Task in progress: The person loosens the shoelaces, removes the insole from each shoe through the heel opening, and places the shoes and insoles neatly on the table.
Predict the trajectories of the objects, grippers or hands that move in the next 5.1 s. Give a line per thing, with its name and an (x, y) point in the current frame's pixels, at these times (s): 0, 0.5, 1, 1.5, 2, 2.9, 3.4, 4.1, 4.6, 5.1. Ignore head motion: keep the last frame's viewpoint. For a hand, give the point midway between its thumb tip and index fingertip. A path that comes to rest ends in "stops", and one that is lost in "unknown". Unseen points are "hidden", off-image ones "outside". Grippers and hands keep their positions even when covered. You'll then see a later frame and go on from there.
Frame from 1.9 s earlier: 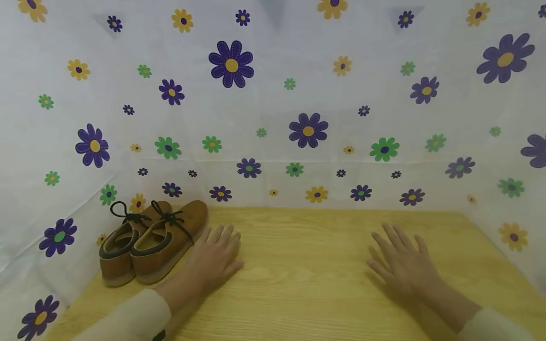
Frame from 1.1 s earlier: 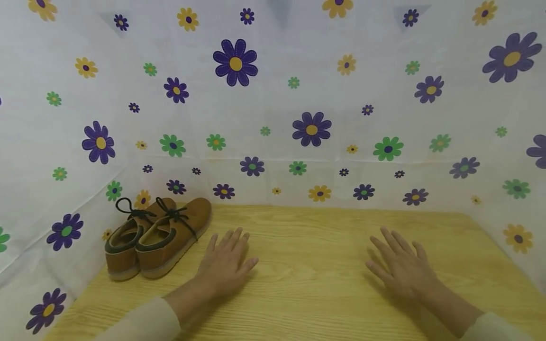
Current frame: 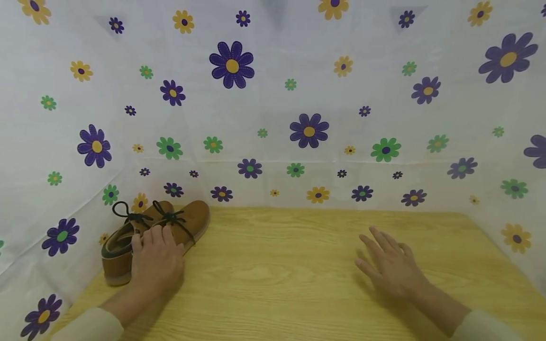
brown leather shoe with dark laces: (171, 242) (177, 242) (179, 241) (188, 240) (201, 241) (223, 242) (237, 242) (252, 244) (262, 246) (272, 246)
left hand: (173, 234) (169, 244) (170, 245) (178, 248) (189, 247) (208, 249) (220, 250) (232, 251) (242, 253) (250, 256)
right hand: (345, 242) (340, 241) (331, 240) (323, 240) (313, 240) (303, 241) (301, 241) (292, 242) (287, 243) (277, 240)

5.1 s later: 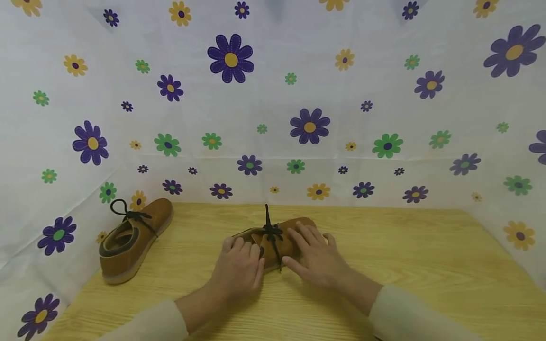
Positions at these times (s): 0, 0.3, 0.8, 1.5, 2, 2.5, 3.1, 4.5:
brown leather shoe with dark laces: (272, 244) (275, 245) (278, 246) (276, 246) (278, 246) (286, 250) (294, 254) (305, 267)
left hand: (250, 254) (253, 256) (257, 255) (257, 240) (257, 239) (264, 244) (271, 249) (275, 256)
right hand: (277, 238) (270, 237) (272, 236) (275, 238) (276, 238) (286, 239) (294, 245) (307, 250)

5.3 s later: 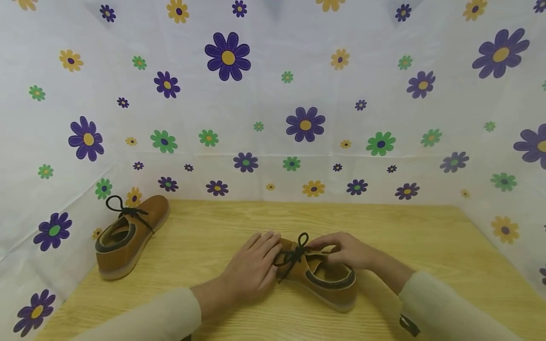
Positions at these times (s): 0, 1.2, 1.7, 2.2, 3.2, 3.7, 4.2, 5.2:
right hand: (304, 247) (289, 252) (292, 248) (295, 240) (304, 235) (304, 236) (307, 234) (312, 236)

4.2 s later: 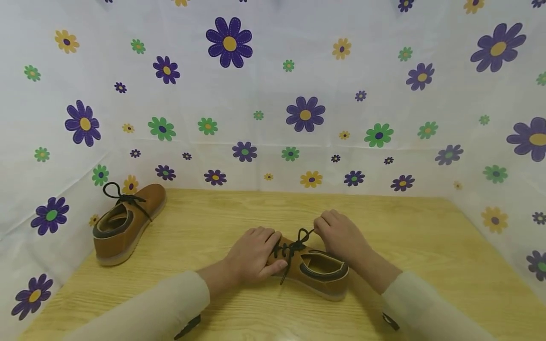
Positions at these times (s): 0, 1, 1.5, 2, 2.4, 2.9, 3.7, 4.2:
right hand: (306, 224) (309, 226) (312, 226) (315, 227) (316, 227) (318, 229) (323, 232) (324, 237)

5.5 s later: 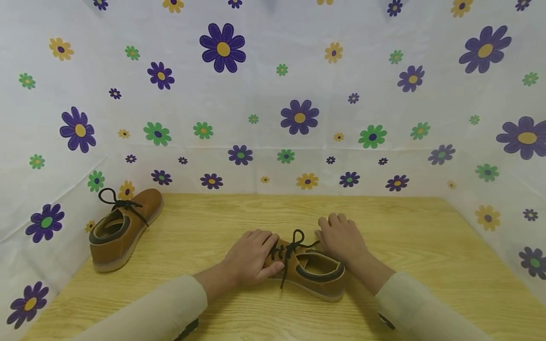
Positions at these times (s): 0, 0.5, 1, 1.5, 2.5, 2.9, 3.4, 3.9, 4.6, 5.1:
right hand: (310, 227) (291, 238) (287, 245) (290, 240) (296, 236) (299, 235) (300, 234) (303, 234) (305, 235) (309, 235)

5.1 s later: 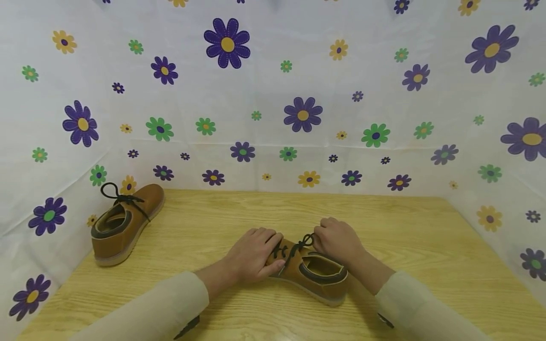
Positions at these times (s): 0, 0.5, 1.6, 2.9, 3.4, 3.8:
right hand: (310, 233) (319, 240) (298, 222) (288, 244) (291, 232) (300, 226)

